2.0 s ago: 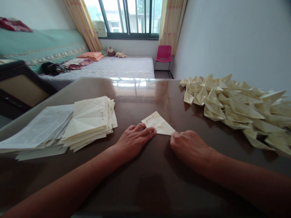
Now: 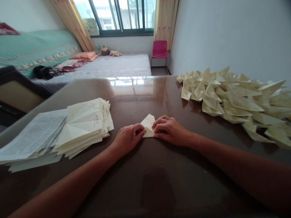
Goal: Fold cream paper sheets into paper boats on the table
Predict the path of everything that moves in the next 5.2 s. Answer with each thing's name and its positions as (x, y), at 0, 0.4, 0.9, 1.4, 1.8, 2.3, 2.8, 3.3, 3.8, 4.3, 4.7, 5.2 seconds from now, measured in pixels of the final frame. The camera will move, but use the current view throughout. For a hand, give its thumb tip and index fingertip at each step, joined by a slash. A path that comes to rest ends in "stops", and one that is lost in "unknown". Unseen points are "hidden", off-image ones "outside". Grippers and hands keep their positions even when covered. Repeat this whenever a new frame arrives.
folded cream paper sheet: (148, 127) (148, 126) (149, 125) (149, 125) (149, 126) (146, 125) (147, 126) (150, 127) (148, 129) (148, 129) (159, 144) (155, 131)
left hand: (144, 131)/(143, 134) (145, 131)/(144, 127) (145, 130)/(145, 127) (145, 130)/(145, 127) (146, 129)/(147, 126) (155, 155)/(155, 132) (154, 153)/(155, 132) (146, 138)/(152, 130) (147, 138)/(149, 120) (146, 135)/(145, 116) (139, 142)/(158, 134) (148, 142)/(152, 133)
right hand: (155, 136)/(156, 135) (154, 134)/(157, 134) (152, 132)/(157, 133) (152, 134)/(158, 132) (152, 133)/(157, 132) (156, 132)/(157, 131) (163, 144)/(156, 138) (160, 128)/(159, 126) (154, 131)/(153, 110) (155, 133)/(149, 122) (162, 134)/(151, 130) (156, 124)/(154, 125)

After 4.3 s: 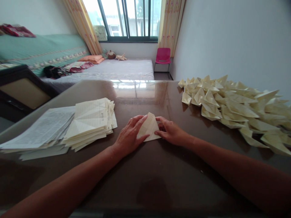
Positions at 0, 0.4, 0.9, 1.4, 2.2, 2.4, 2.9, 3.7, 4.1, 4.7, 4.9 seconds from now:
folded cream paper sheet: (149, 128) (159, 142) (155, 131) stops
left hand: (147, 134)/(147, 116) (141, 139)/(158, 133) (149, 141)/(153, 132) (149, 138)/(152, 132) (148, 138)/(149, 134) (146, 133)/(147, 135) (145, 129)/(148, 124) (153, 140)/(157, 133) (153, 140)/(157, 133) (145, 136)/(145, 133) (145, 138)/(151, 132)
right hand: (156, 133)/(151, 122) (162, 133)/(152, 130) (157, 124)/(155, 125) (159, 140)/(151, 128) (158, 132)/(155, 134) (159, 129)/(157, 132) (159, 126)/(161, 126) (160, 126)/(160, 125) (164, 138)/(160, 135) (170, 138)/(168, 139) (167, 137)/(165, 137)

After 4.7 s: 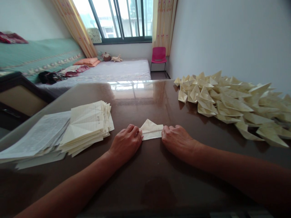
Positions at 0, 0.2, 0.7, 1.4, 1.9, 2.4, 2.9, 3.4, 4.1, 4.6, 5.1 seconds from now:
left hand: (142, 137)/(142, 134) (143, 139)/(149, 132) (145, 138)/(145, 134) (143, 136)/(145, 134) (141, 129)/(145, 123) (145, 134)/(149, 126) (142, 135)/(144, 135) (143, 137)/(145, 137) (141, 131)/(138, 135) (142, 130)/(137, 134) (143, 133)/(148, 126)
right hand: (167, 137)/(166, 138) (164, 136)/(162, 136) (166, 133)/(165, 135) (157, 131)/(160, 128) (155, 128)/(151, 127) (154, 129)/(146, 117) (152, 132)/(146, 123) (154, 133)/(153, 133) (160, 125)/(161, 128) (161, 127)/(165, 129) (161, 127)/(166, 128)

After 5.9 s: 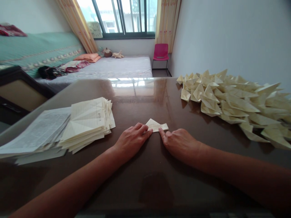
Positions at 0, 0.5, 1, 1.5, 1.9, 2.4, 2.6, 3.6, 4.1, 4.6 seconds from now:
folded cream paper sheet: (155, 126) (153, 126) (154, 126) (150, 126) (150, 127) (149, 126) (150, 126) (151, 128) (150, 127) (151, 132)
left hand: (146, 138)/(152, 132) (141, 136)/(145, 132) (144, 136)/(148, 132) (148, 135)/(150, 129) (146, 137)/(148, 134) (149, 135)/(149, 133) (148, 133)/(149, 130) (145, 129)/(149, 120) (144, 129)/(149, 119) (148, 132)/(149, 132)
right hand: (169, 137)/(159, 129) (168, 137)/(164, 130) (166, 128)/(169, 123) (161, 130)/(160, 131) (162, 133)/(161, 126) (160, 129)/(159, 129) (159, 128)/(158, 126) (156, 130)/(158, 126) (156, 130)/(156, 127) (155, 130)/(152, 131)

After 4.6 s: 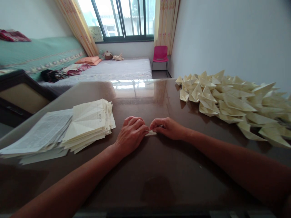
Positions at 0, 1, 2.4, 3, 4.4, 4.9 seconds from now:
folded cream paper sheet: (151, 132) (150, 121) (152, 124) (152, 128) (151, 124) (152, 121)
left hand: (148, 132)/(149, 132) (139, 123)/(140, 113) (140, 125)/(144, 126) (144, 131)/(147, 130) (141, 125)/(140, 125) (143, 125)/(141, 122)
right hand: (155, 130)/(151, 131) (161, 122)/(160, 122) (159, 123)/(160, 124) (158, 128)/(160, 129) (157, 125)/(160, 126) (156, 123)/(160, 124)

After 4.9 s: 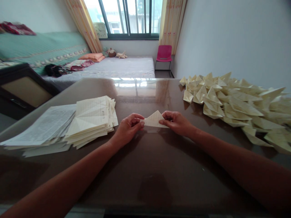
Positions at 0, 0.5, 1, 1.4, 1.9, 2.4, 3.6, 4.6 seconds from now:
folded cream paper sheet: (155, 120) (155, 119) (154, 124) (152, 121) (151, 121) (151, 119) (146, 127) (155, 134)
left hand: (146, 124)/(144, 120) (146, 122)/(146, 121) (146, 125)/(140, 132) (143, 123)/(136, 130) (143, 122)/(136, 130) (141, 118)/(135, 129) (148, 125)/(149, 119) (145, 133)/(151, 131)
right hand: (160, 122)/(163, 124) (160, 121)/(162, 122) (159, 125)/(162, 126) (164, 113)/(165, 119) (160, 123)/(164, 130) (160, 119)/(166, 127) (153, 133)/(154, 121) (162, 133)/(159, 130)

